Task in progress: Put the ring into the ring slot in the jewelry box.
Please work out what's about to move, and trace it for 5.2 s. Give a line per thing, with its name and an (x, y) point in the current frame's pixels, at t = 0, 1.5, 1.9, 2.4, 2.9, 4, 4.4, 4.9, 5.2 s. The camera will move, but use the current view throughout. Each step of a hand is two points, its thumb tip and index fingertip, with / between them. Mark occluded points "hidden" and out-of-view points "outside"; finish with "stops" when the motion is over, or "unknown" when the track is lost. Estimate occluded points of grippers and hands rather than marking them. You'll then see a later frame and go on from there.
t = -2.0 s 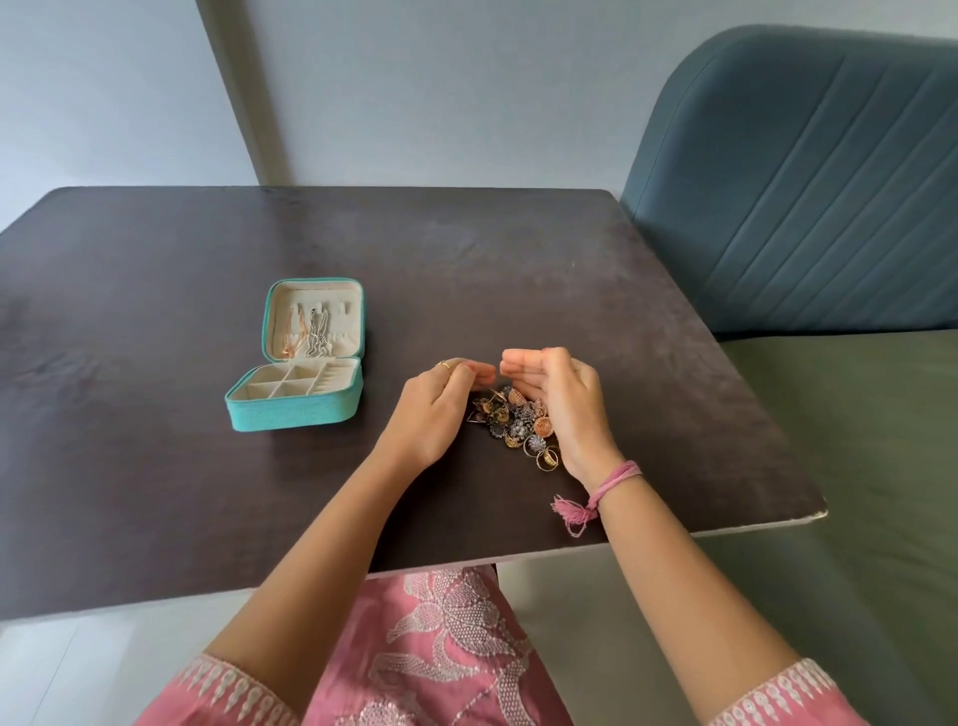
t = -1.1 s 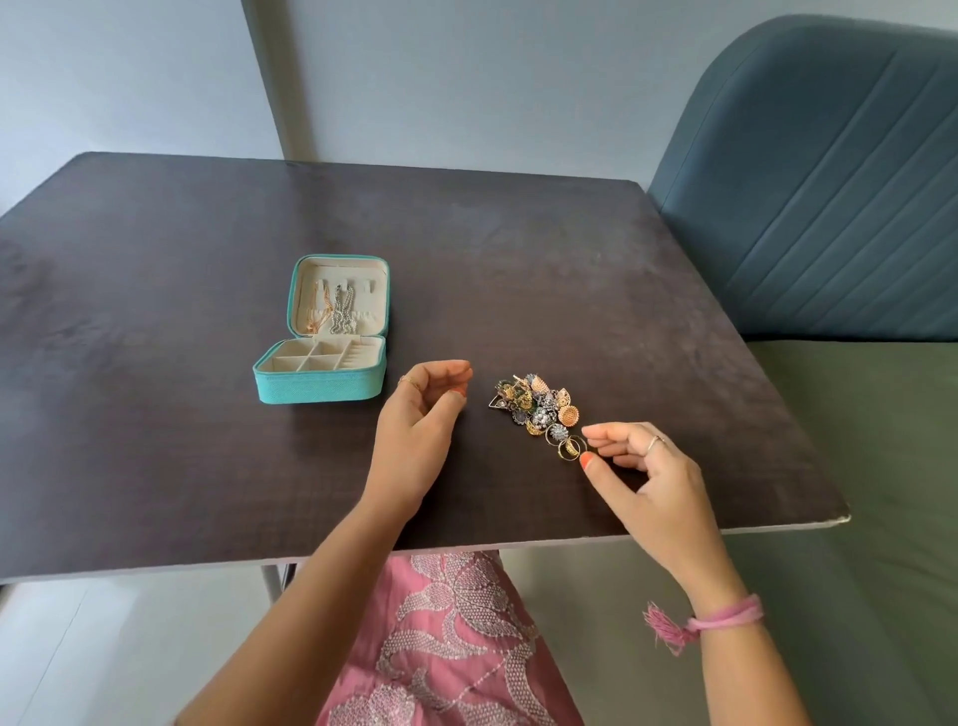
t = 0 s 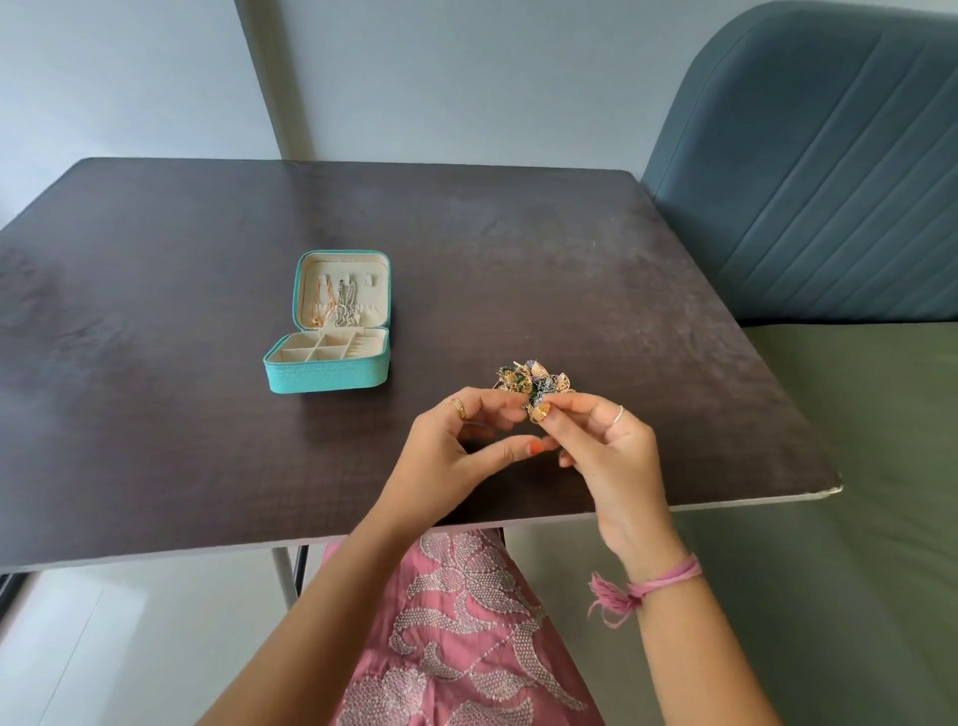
gold ring: (537, 413) (465, 419) stops
gold ring: hidden (578, 426) (478, 448) (473, 442) stops
gold ring: hidden hidden hidden hidden hidden (563, 385) (506, 396) (484, 393) (473, 391)
left hand: (533, 444)/(527, 402) (437, 420)/(450, 392) (421, 413)/(436, 385) (429, 407)/(443, 384) (531, 398)/(535, 388) (554, 392)/(565, 376) (514, 415)/(505, 403) (439, 376)/(435, 381) (447, 384)/(445, 378)
right hand: (542, 411)/(544, 400) (584, 431)/(582, 432) (489, 456)/(486, 450) (564, 414)/(555, 405) (545, 428)/(551, 423) (575, 384)/(556, 391) (530, 388)/(521, 397) (559, 409)/(553, 401) (563, 395)/(556, 384)

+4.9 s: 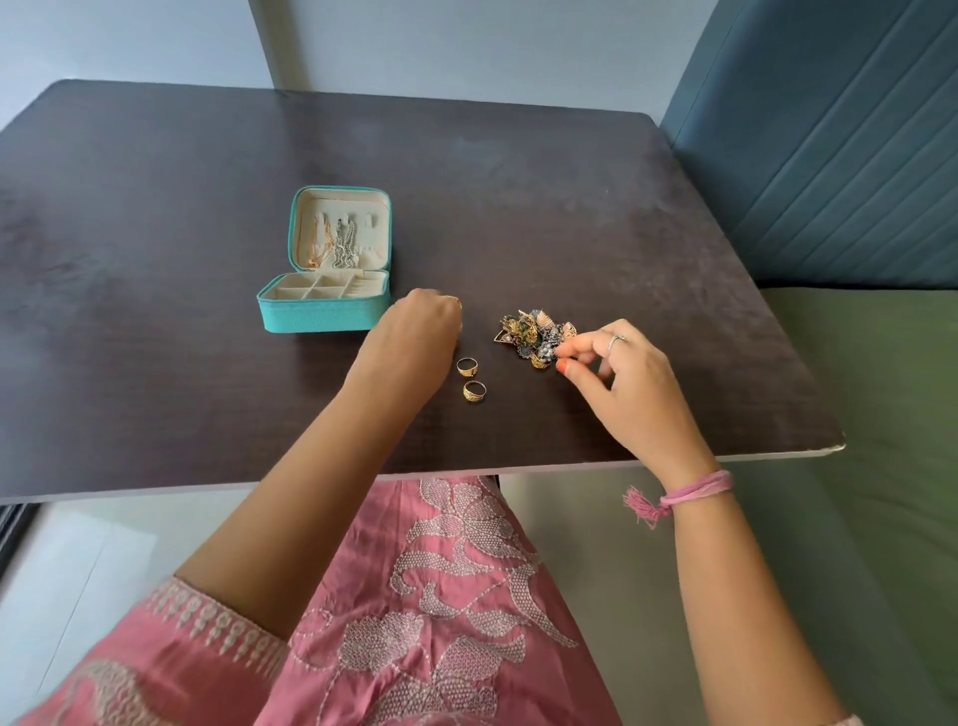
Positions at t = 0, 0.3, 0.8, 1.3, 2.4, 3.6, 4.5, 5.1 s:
gold ring: (487, 340) (474, 338) (456, 337) stops
gold ring: (539, 361) (539, 361) (539, 361) (539, 361) (530, 362) (545, 373) (459, 303) (449, 309)
left hand: (440, 323)/(436, 328) (449, 333)/(447, 326) (548, 384)/(534, 352) (555, 389)/(543, 354) (549, 412)/(527, 375) (542, 398)/(543, 363) (475, 406)/(438, 347) (451, 396)/(435, 356)
right hand: (563, 360)/(558, 352) (568, 346)/(561, 335) (550, 344)/(543, 332) (556, 338)/(554, 340) (536, 360)/(540, 358) (559, 372)/(544, 363) (466, 303)/(465, 309) (483, 297)/(468, 294)

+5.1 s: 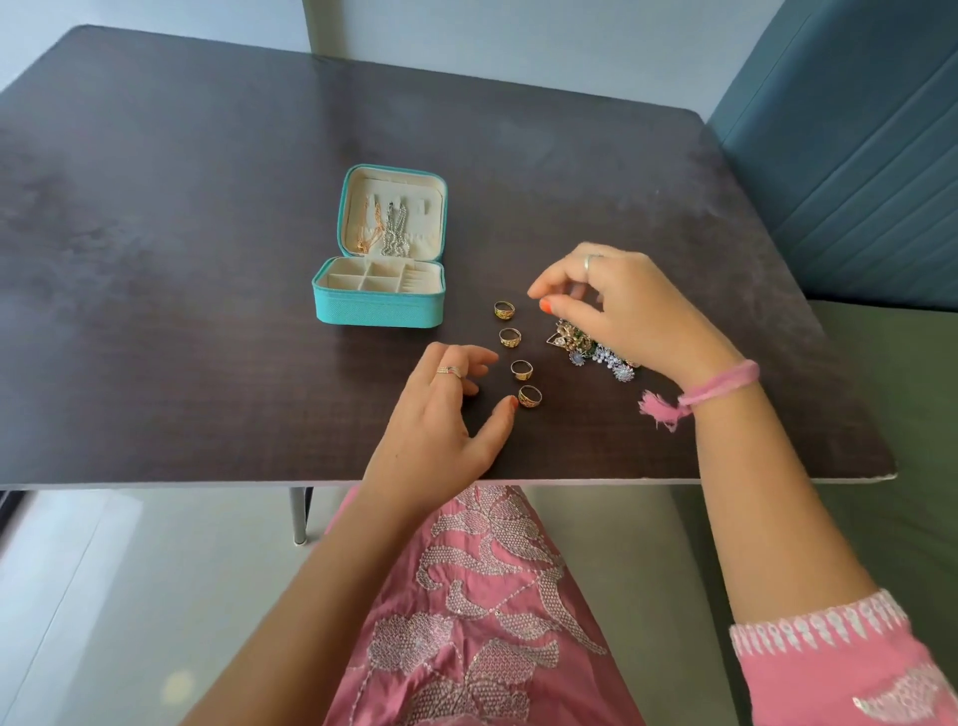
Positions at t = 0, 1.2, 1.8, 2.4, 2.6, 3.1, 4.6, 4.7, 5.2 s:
turquoise jewelry box: (386, 256) (389, 262) (391, 295) stops
gold ring: (521, 370) (521, 370) hidden hidden hidden hidden (458, 334) (439, 336) (417, 346)
gold ring: (530, 397) hidden (453, 351) (423, 367) stops
left hand: (509, 402)/(494, 358) (380, 338)/(362, 313) (366, 412)/(350, 398) (364, 411)/(364, 393) stops
right hand: (546, 300)/(530, 295) (525, 386)/(529, 382) (457, 355)/(452, 342) (429, 364)/(428, 351) (427, 363)/(428, 349) (457, 373)/(427, 362) (471, 334)/(457, 321) (451, 332)/(437, 322) (425, 343)/(417, 331)

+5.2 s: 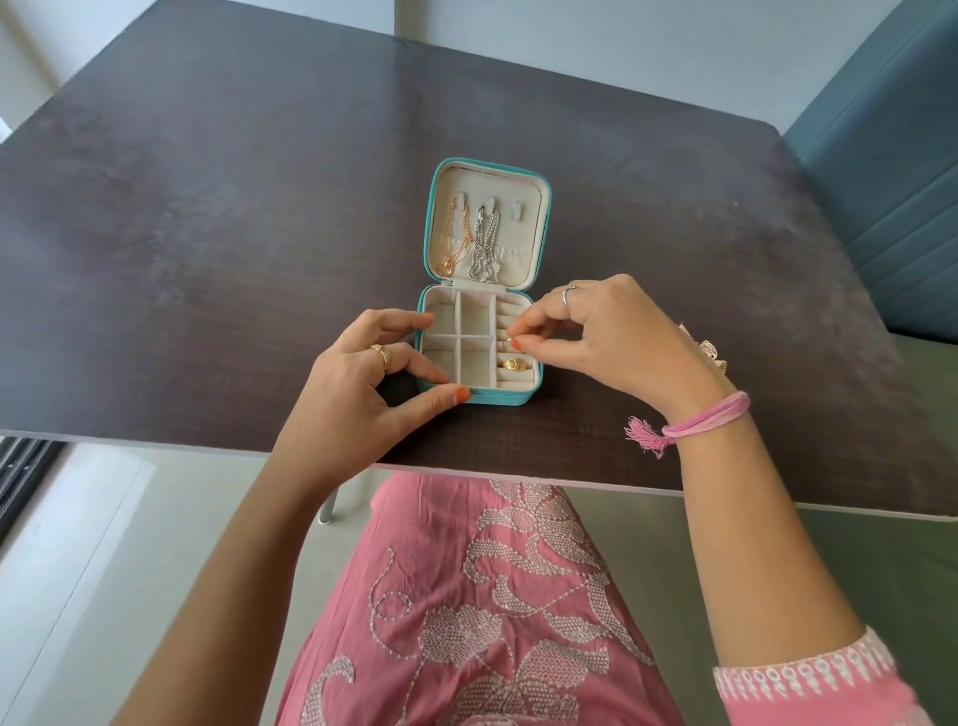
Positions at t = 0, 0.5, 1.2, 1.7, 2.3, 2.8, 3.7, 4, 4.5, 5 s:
gold ring: hidden hidden (590, 340) (573, 312) (516, 319) (509, 328) (508, 336) stops
gold ring: (587, 309) (587, 309) (587, 309) (587, 309) (587, 309) (587, 309) (587, 309) (587, 309) (580, 313) (562, 304)
right hand: (519, 337)/(509, 325) (526, 345)/(502, 337) (593, 346)/(584, 327) (583, 314)/(571, 301) (522, 318)/(509, 305) (517, 330)/(503, 313) (520, 332)/(496, 319) (601, 289)/(576, 275) (584, 315)/(572, 294) (566, 310)/(559, 297)

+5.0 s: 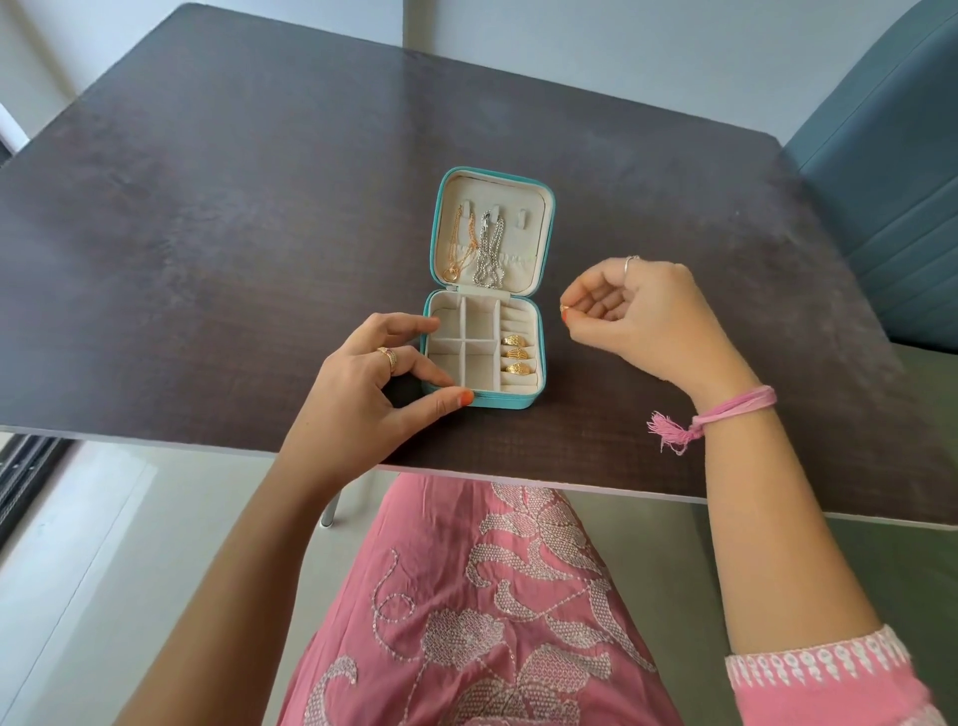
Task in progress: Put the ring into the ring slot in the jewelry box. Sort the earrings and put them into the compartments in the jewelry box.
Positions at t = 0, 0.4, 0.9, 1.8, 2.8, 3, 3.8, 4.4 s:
gold ring: (566, 310) (528, 306) (520, 319) (513, 328) hidden hidden hidden hidden
left hand: (464, 400)/(456, 387) (466, 401)/(458, 388) (465, 401)/(457, 388) (465, 401)/(457, 387) (471, 394)/(433, 307) (474, 393)/(437, 307) (636, 354)/(638, 312) (675, 380)/(683, 348)
right hand: (569, 316)/(563, 303) (529, 322)/(518, 301) (527, 326)/(504, 307) (526, 326)/(507, 315) (552, 337)/(545, 287) (549, 338)/(545, 290) (759, 359)/(757, 341) (720, 378)/(720, 362)

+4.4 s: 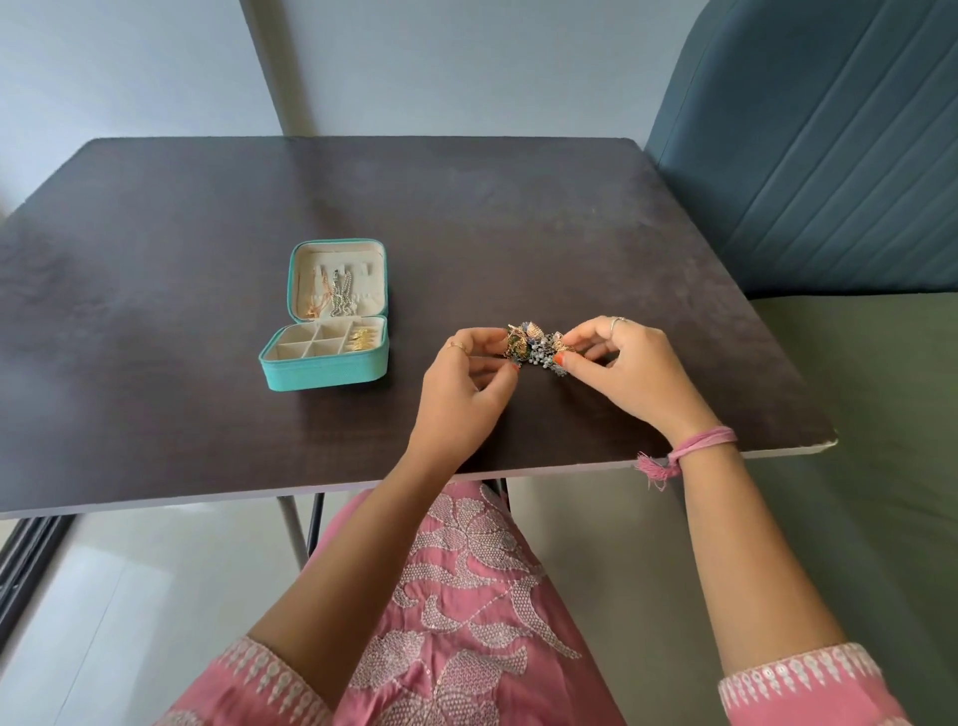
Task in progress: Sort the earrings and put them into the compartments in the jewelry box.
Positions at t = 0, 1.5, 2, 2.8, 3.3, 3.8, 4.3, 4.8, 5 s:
rose-gold bell earring: (561, 349) (550, 322) (533, 331) (471, 322) (481, 329) (519, 344) (512, 342) (488, 332) (489, 319)
rose-gold bell earring: (534, 331) hidden hidden (529, 327) (545, 307) (531, 289) (540, 306) (534, 331) (528, 324)
left hand: (512, 365)/(508, 336) (529, 311)/(540, 308) (521, 312)/(521, 301) (462, 297)/(477, 287) (490, 321)/(492, 297) (520, 315)/(527, 307) (522, 309)/(531, 300) (523, 309)/(523, 305) (528, 293)/(525, 290)
right hand: (562, 356)/(562, 342) (548, 335)/(539, 304) (540, 350)/(549, 310) (529, 329)/(522, 315) (547, 309)/(535, 287) (537, 295)/(529, 259) (532, 329)/(520, 286) (532, 316)/(512, 286) (530, 310)/(518, 276)

